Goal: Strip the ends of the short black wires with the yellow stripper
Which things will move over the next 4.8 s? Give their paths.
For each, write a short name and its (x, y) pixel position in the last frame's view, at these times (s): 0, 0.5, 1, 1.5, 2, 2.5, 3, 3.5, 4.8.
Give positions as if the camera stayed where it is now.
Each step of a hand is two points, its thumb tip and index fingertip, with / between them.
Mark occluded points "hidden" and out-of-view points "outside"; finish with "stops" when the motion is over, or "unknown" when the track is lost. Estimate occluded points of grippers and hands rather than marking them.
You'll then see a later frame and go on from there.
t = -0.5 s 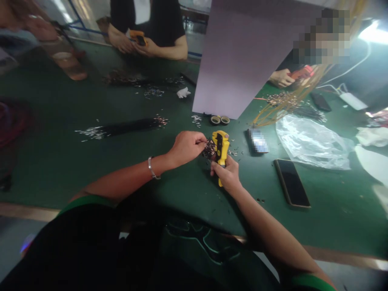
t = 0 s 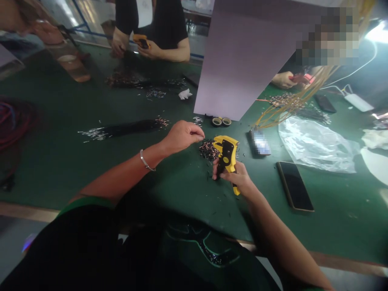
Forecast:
yellow and black wire stripper: (227, 154) (224, 157) (221, 156) (217, 153) (216, 150) (214, 148) (228, 150) (222, 153) (230, 151)
short black wire: (205, 138) (206, 142) (205, 140) (203, 138) (201, 136) (197, 135) (205, 137) (202, 133) (209, 138)
right hand: (219, 176)/(216, 163) (219, 179)/(214, 167) (214, 176)/(213, 167) (211, 172)/(211, 166) (210, 170)/(212, 164) (212, 168)/(214, 163) (219, 168)/(218, 159) (216, 175)/(211, 159) (224, 174)/(215, 158)

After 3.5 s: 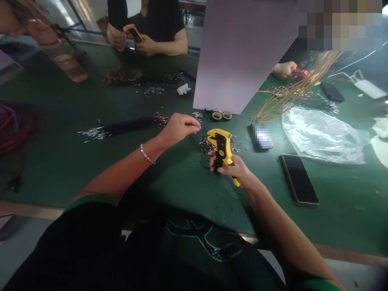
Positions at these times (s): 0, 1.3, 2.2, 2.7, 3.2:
yellow and black wire stripper: (222, 148) (229, 145) (228, 146) (221, 149) (219, 148)
short black wire: (201, 129) (208, 133) (207, 133) (204, 133) (203, 132)
left hand: (198, 129)/(200, 130) (203, 133)/(207, 134) (204, 133)/(206, 134) stops
right hand: (216, 171)/(210, 155) (223, 169)/(214, 153) (221, 169)/(215, 157) (216, 171)/(214, 162) (214, 169)/(215, 162)

